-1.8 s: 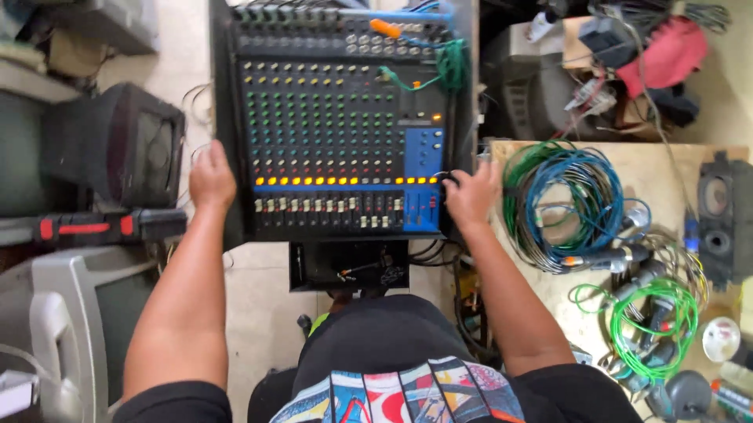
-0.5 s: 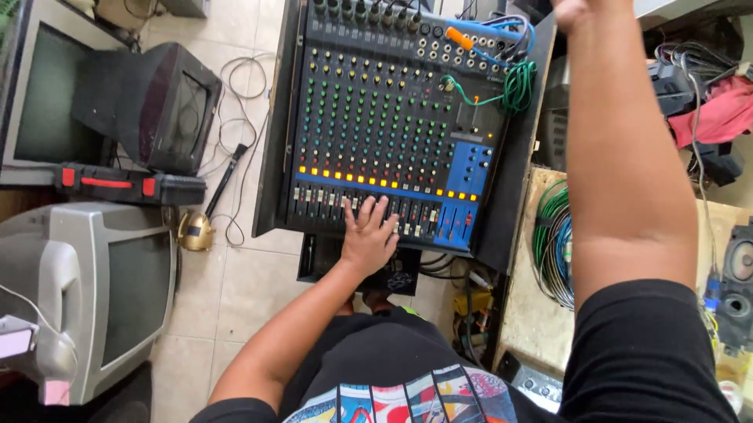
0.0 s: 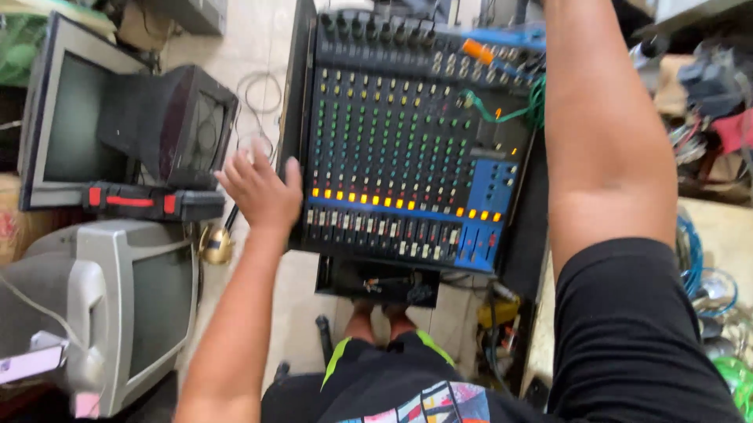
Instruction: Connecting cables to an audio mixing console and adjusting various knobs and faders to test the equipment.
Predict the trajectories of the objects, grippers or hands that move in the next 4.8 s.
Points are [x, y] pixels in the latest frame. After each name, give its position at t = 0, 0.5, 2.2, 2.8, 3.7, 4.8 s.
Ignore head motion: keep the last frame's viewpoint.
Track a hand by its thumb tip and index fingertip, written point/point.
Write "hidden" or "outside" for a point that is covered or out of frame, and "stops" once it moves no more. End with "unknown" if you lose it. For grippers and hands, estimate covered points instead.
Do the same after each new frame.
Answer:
black audio cable with green-banded jack plug: hidden [496, 62] [475, 26] outside [503, 20] [486, 24]
left hand: [293, 162]/[256, 139] [291, 160]/[278, 169] [286, 163]/[275, 176] stops

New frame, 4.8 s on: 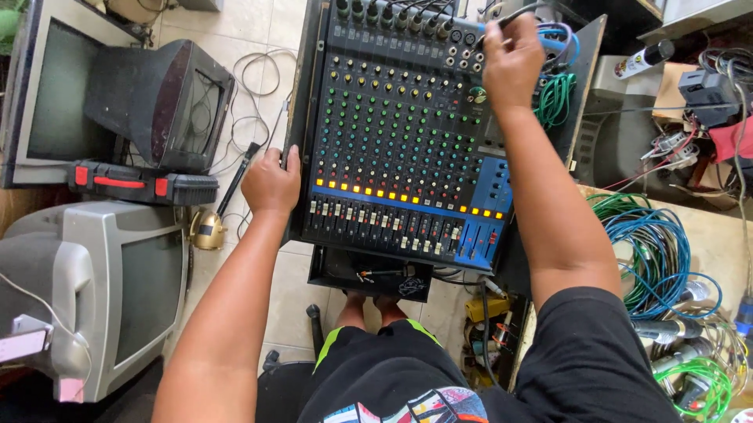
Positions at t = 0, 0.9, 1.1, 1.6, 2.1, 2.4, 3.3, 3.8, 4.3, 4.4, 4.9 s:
black audio cable with green-banded jack plug: [509, 18] [479, 75] [479, 74] [475, 73] [476, 73] [473, 65] [480, 72] [477, 69] [473, 66] [476, 63] [480, 64]
right hand: [489, 26]/[494, 36] [454, 133]/[458, 109] [456, 132]/[459, 111] [453, 129]/[461, 106] [455, 126]/[461, 107] [460, 110]/[467, 107] [459, 124]/[470, 105] [460, 121]/[469, 104] [459, 119]/[465, 107] [463, 116]/[466, 107] [460, 107]/[464, 102]

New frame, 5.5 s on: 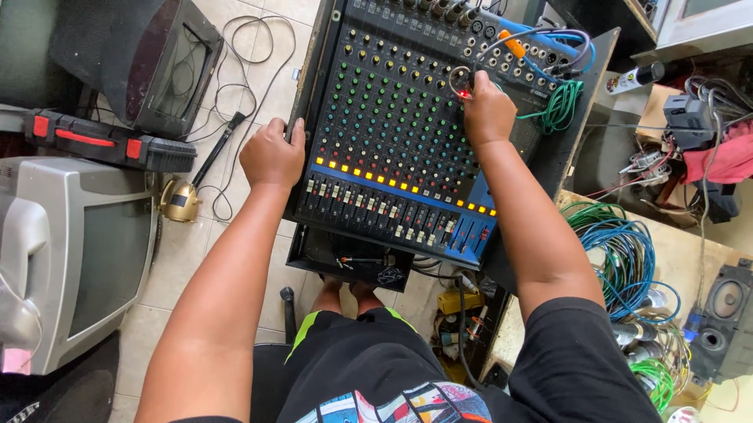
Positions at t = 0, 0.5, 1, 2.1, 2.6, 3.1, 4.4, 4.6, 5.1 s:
black audio cable with green-banded jack plug: [485, 51] [507, 56] [500, 61] [513, 63] [546, 84] [569, 98] stops
left hand: [298, 122]/[285, 142] [299, 121]/[286, 142] [301, 123]/[286, 139] [302, 125]/[287, 140] [303, 123]/[286, 139] [300, 121]/[283, 132] [471, 133]/[476, 99] [475, 134]/[476, 100] [476, 133]/[470, 102]
right hand: [481, 98]/[478, 93] [483, 98]/[487, 95] [471, 98]/[473, 104] [482, 95]/[482, 100] [531, 121]/[534, 118] [574, 124]/[585, 130] [579, 121]/[585, 127] [576, 123]/[582, 130] [574, 124]/[580, 130]

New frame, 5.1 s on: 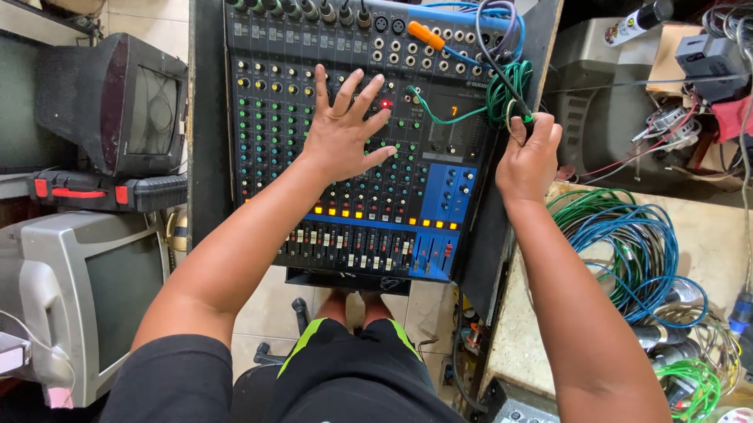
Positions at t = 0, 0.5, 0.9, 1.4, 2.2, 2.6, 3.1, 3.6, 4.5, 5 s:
left hand: [397, 152]/[387, 115] [394, 148]/[389, 106] [395, 145]/[379, 112] [397, 148]/[389, 108] [396, 137]/[386, 102] [391, 98]/[384, 106] [387, 90]/[386, 95] [226, 127]/[186, 113] [208, 139]/[193, 149] [207, 138]/[191, 149]

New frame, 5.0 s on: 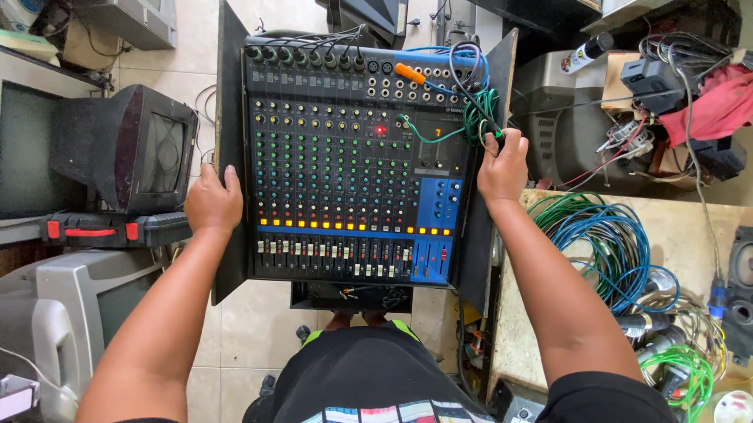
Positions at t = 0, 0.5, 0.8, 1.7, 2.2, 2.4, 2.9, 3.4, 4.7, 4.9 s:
right hand: [489, 134]/[502, 135] [490, 134]/[504, 133] [490, 134]/[503, 134] [491, 136]/[502, 136] [490, 135]/[502, 137] [491, 135]/[502, 137] [491, 136]/[503, 137] [490, 136]/[502, 136] [400, 139]/[417, 141] [398, 137]/[436, 138]

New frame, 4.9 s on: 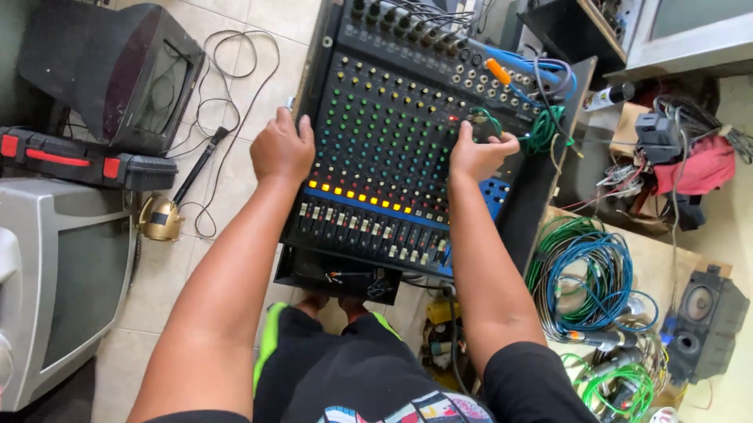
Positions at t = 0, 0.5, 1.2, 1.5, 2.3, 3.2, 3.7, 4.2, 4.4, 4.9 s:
left hand: [308, 119]/[291, 122] [308, 118]/[280, 92] outside outside outside outside stops
right hand: [468, 124]/[507, 133] [466, 134]/[484, 136] [468, 120]/[464, 127] [463, 120]/[467, 126] [464, 120]/[467, 122] [455, 120]/[458, 122] [454, 127]/[456, 132] [465, 124]/[464, 125] [460, 121]/[459, 120] [456, 135]/[457, 132]

